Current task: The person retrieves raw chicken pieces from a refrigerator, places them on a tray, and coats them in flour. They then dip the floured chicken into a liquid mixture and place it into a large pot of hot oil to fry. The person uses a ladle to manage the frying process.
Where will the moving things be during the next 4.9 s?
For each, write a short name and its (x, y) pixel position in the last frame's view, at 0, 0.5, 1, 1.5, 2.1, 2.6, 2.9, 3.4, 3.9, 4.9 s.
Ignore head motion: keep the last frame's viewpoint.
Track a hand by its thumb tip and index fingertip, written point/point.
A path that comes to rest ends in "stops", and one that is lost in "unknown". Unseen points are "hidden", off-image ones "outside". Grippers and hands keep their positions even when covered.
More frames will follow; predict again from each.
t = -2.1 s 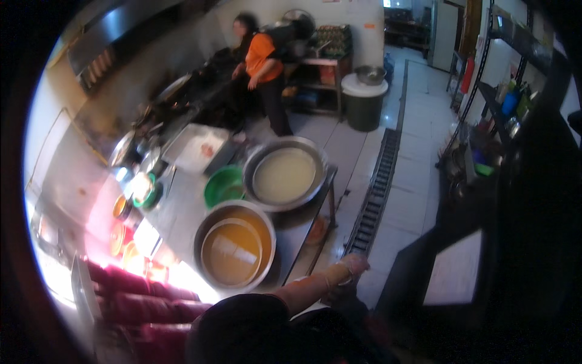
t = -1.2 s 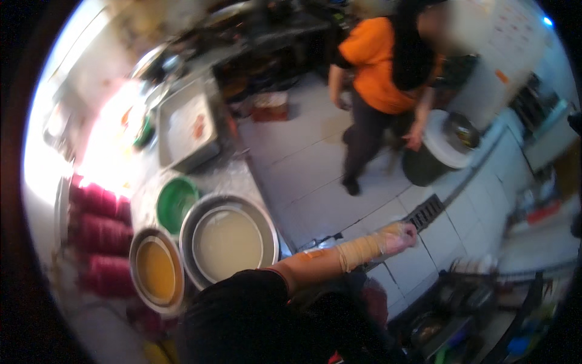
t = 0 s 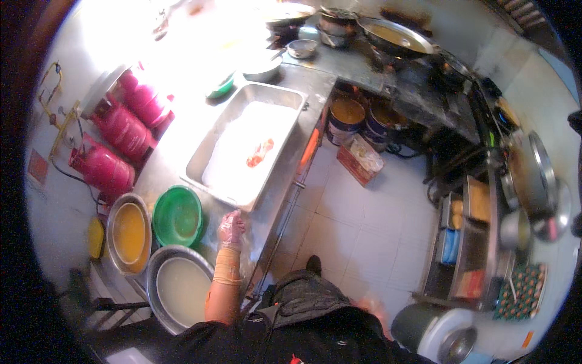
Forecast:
bunch of plastic bags of raw chicken: hidden (362, 116) (307, 58) (307, 71) (223, 78) (151, 205) (158, 212) (138, 196) (90, 281) (100, 314)
black refrigerator door: (143, 350) (143, 350) (143, 350) (143, 350) (143, 350) (143, 350) (143, 350) (143, 350) outside (109, 352)
left hand: (233, 213)/(236, 215) (218, 210)/(211, 212) (231, 219)/(224, 226) (249, 213)/(242, 229) (257, 192)/(247, 206) (201, 226)/(201, 229) (214, 216)/(211, 217) (207, 309)/(209, 310) unknown
right hand: (367, 288)/(375, 281) (379, 108)/(378, 110) (318, 36)/(317, 41) (306, 43)/(305, 51) (211, 22)/(212, 26) (115, 148)/(122, 162) (128, 160)/(133, 174) (94, 140)/(105, 149) unknown

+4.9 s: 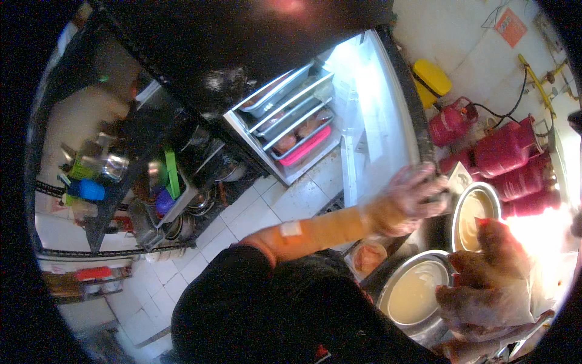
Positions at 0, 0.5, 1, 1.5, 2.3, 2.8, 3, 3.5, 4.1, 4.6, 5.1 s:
bunch of plastic bags of raw chicken: (486, 280) (456, 265) (356, 131) (340, 117) (332, 105) (319, 108) (324, 104) (326, 99) stops
clear bag of orange marinated chicken: hidden hidden hidden hidden hidden hidden (317, 105) (317, 105) (310, 108) (315, 106) (347, 137)
black refrigerator door: (387, 123) (410, 120) (383, 104) stops
gray plastic tray: (289, 107) (289, 107) hidden hidden (302, 132) (299, 126) (301, 125) (305, 122) (308, 115) (304, 117) (309, 114)
left hand: (419, 218)/(443, 200) (415, 182)/(423, 166) (278, 124)/(282, 128) (285, 135)/(290, 138) (304, 157)/(309, 159) (295, 151)/(301, 153) (295, 153)/(299, 154) (286, 147)/(293, 140) (292, 138)/(296, 135) (311, 141)/(305, 133) (306, 128)/(303, 120)
right hand: (520, 258)/(510, 240) (543, 275)/(533, 267) (402, 151)/(395, 159) (374, 129)/(371, 142) (364, 108)/(348, 99) (334, 114)/(338, 115) (323, 126)/(344, 117) (321, 124)/(323, 121) (319, 110)/(320, 111) (329, 94)/(324, 98) (360, 141)/(355, 152)

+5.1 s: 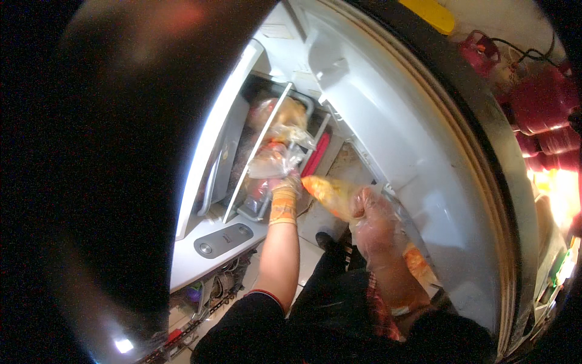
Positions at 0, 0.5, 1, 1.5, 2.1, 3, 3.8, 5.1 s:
clear bag of orange marinated chicken: (333, 196) (359, 315) outside outside hidden hidden (504, 344) (506, 361)
gray plastic tray: (271, 157) (240, 191) (240, 216) (240, 216) hidden hidden hidden hidden
large kitchen knife: hidden hidden hidden hidden hidden hidden (539, 302) outside
left hand: (286, 160)/(278, 150) (255, 179)/(265, 176) (306, 229)/(309, 231) outside unknown
right hand: (359, 191)/(355, 210) (392, 312)/(379, 317) outside outside unknown

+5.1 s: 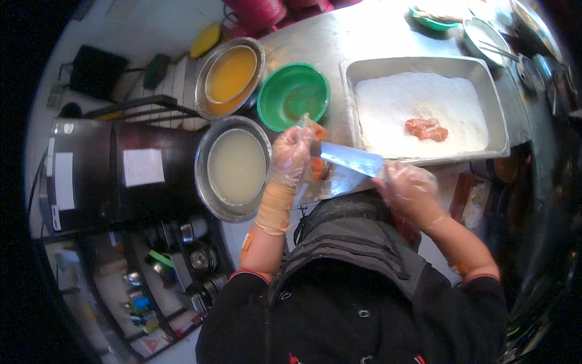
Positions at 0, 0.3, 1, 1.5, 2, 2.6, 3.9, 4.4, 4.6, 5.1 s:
clear bag of orange marinated chicken: (316, 155) (318, 167) (307, 144) (309, 145) (301, 158) (294, 171) (172, 303) (136, 266) (137, 258) (138, 237)
black refrigerator door: (150, 171) (150, 171) (150, 171) (150, 171) (150, 171) (150, 171) (150, 171) (135, 189) (135, 191) (149, 169)
large kitchen knife: (356, 161) (329, 138) (362, 41) (354, 42) (354, 42) (354, 42) hidden hidden hidden hidden
left hand: (316, 133)/(318, 134) (294, 134)/(297, 132) (272, 174)/(270, 167) (257, 164)/(260, 157) (263, 164)/(266, 160) (253, 175)/(257, 177) (205, 280)/(201, 278) (145, 266)/(148, 265) (143, 265)/(145, 260) (154, 233)/(155, 228)
right hand: (378, 179)/(390, 167) (360, 160)/(373, 152) (384, 44)/(383, 40) (334, 53)/(327, 49) (303, 160)/(300, 157) (335, 143)/(331, 144) (199, 287)/(202, 283) (119, 220)/(119, 211) (123, 222)/(119, 210) (128, 202)/(128, 183)

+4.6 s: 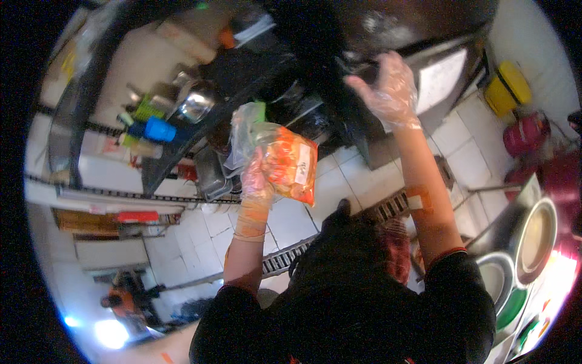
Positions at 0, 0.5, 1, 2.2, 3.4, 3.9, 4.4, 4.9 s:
clear bag of orange marinated chicken: (286, 162) (338, 140) (388, 127) (396, 77) (393, 84) (390, 79) (390, 79) hidden
clear bag of pale chicken pieces: hidden hidden hidden hidden (401, 83) (418, 73) (405, 85) (414, 127)
black refrigerator door: (423, 100) (463, 132) (480, 154) (481, 109) stops
gray plastic tray: hidden (388, 86) (388, 86) (403, 83) (409, 72) (409, 72) (405, 75) (400, 74)
left hand: (258, 151)/(270, 144) (335, 141)/(340, 134) (369, 140)/(371, 137) (375, 87)/(375, 84) (382, 118)/(393, 107) (387, 115)/(393, 101) (388, 110)/(392, 99) (379, 104)/(386, 100)
right hand: (353, 82)/(377, 64) (475, 183)/(507, 185) (477, 217)/(478, 227) (394, 101)/(396, 98) (408, 79)/(409, 76) (416, 90)/(417, 88) (406, 92)/(409, 97) (420, 113)/(419, 118)

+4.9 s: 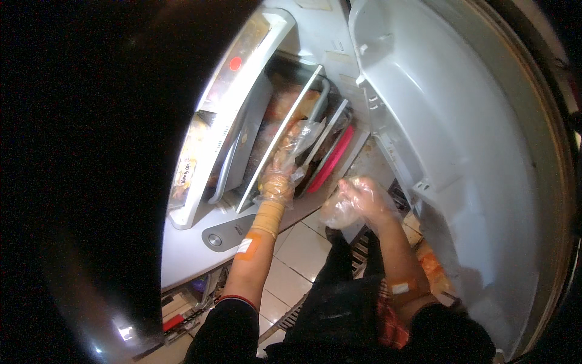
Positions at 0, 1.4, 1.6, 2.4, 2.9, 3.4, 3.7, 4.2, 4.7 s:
clear bag of pale chicken pieces: (341, 209) (338, 154) (337, 152) (375, 287) (356, 337) (342, 354) outside outside outside
black refrigerator door: (455, 164) (455, 164) (455, 164) (467, 331) (406, 323) (322, 235) (342, 220) hidden hidden
gray plastic tray: (286, 136) (277, 135) (276, 136) (248, 250) (248, 250) hidden hidden hidden hidden
right hand: (341, 186)/(346, 184) (311, 146)/(317, 145) (308, 143)/(315, 142) (362, 285)/(367, 280) (360, 341)/(358, 336) (353, 360)/(352, 356) outside outside outside

